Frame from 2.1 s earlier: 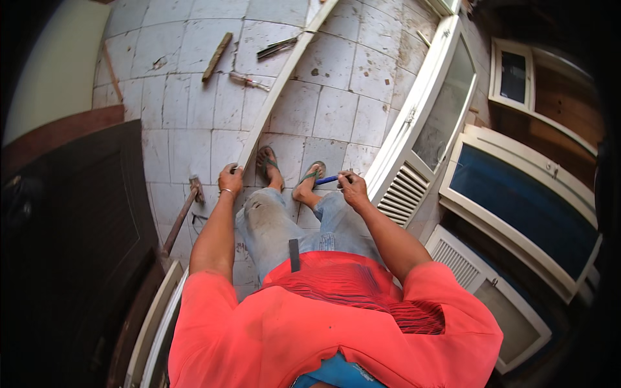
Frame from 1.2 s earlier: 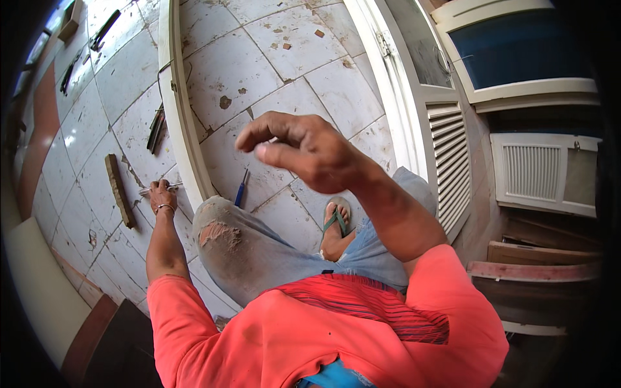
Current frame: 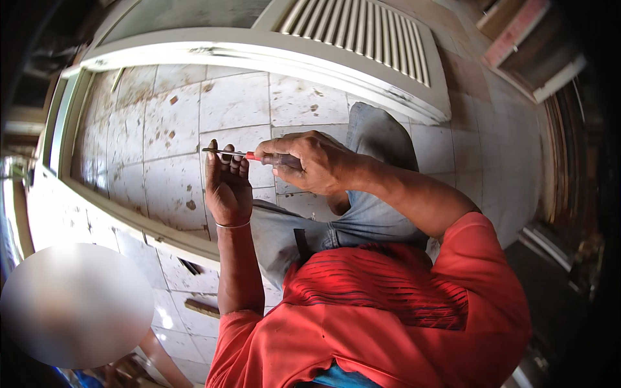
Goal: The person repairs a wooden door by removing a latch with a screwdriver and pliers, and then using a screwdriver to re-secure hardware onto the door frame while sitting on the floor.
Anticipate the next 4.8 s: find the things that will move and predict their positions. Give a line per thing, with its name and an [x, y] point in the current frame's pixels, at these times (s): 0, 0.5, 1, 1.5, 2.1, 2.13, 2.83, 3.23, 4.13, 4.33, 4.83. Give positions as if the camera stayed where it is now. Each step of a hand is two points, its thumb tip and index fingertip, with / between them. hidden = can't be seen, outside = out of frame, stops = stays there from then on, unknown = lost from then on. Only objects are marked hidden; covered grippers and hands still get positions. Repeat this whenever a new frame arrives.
screwdriver with clear handle and red collar: [252, 156] [343, 135] [402, 124] [407, 121] [404, 119] [404, 118] [402, 121] [403, 119] [399, 118] [404, 120] [405, 116]
left hand: [208, 158]/[214, 141] [304, 114]/[309, 111] [279, 125]/[282, 126] [395, 117]/[391, 115] [395, 120]/[393, 113] [395, 120]/[393, 113] [396, 124]/[392, 117] [396, 120]/[393, 113] [391, 118]/[390, 112] [394, 120]/[395, 116] [398, 120]/[394, 120]
right hand: [280, 170]/[260, 153] [357, 148]/[357, 134] [400, 126]/[396, 128] [403, 127]/[398, 127] [407, 129]/[401, 128] [406, 129]/[400, 128] [400, 132]/[395, 132] [403, 129]/[397, 130] [395, 129]/[391, 128] [403, 128]/[403, 128] [408, 122]/[405, 123]

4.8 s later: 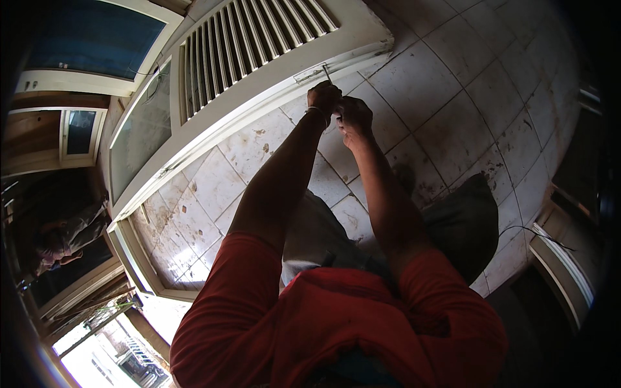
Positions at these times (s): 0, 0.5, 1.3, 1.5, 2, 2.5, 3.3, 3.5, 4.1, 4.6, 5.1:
screwdriver with clear handle and red collar: [335, 92] [335, 92] [337, 90] [333, 91] [338, 91] [336, 91] [324, 100] stops
left hand: [340, 94]/[338, 97] [268, 99]/[250, 83] [271, 104]/[255, 83] [266, 106]/[250, 85] [268, 106]/[253, 82] [273, 101]/[255, 83] [319, 85]/[323, 88] [317, 83]/[322, 86] [319, 82]/[324, 86] [316, 81]/[321, 86] [308, 82]/[305, 82]
right hand: [341, 97]/[341, 98] [343, 97]/[337, 96] [342, 96]/[337, 93] [342, 95]/[338, 96] [357, 95]/[349, 95] [346, 97]/[342, 99] [327, 111]/[327, 105] [326, 110]/[328, 102] [323, 107]/[331, 100] [326, 102]/[325, 98] [326, 104]/[325, 105]

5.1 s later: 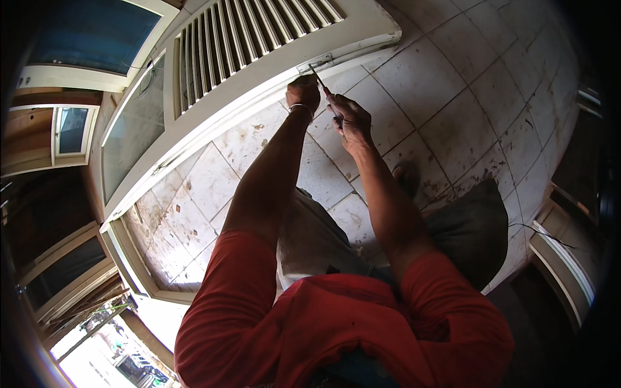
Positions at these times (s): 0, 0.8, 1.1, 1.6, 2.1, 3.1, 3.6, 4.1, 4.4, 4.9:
left hand: [310, 74]/[307, 75] [257, 91]/[239, 76] [257, 92]/[238, 76] [255, 92]/[236, 79] [261, 89]/[244, 75] unknown
right hand: [332, 98]/[330, 98] [343, 97]/[335, 96] [330, 97]/[332, 99] [328, 98]/[323, 100] [333, 96]/[338, 86] [336, 98]/[334, 99] [325, 107]/[333, 103] [322, 104]/[323, 105] [324, 103]/[325, 106] [329, 98]/[332, 101]

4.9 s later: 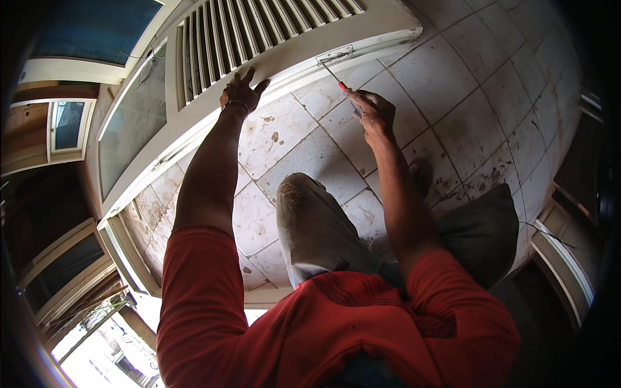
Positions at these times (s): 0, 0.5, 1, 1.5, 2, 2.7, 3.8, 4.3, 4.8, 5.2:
screwdriver with clear handle and red collar: [343, 86] [336, 90] [333, 88] [338, 89] [335, 91] [333, 88] [361, 86] [354, 83] stops
right hand: [351, 91]/[353, 95] [346, 95]/[344, 98] [343, 93]/[336, 91] [340, 100]/[339, 88] [341, 95]/[342, 95] [349, 98]/[341, 95] [365, 99]/[370, 98] [365, 95]/[359, 97] [356, 93]/[349, 96] [357, 91]/[352, 92]

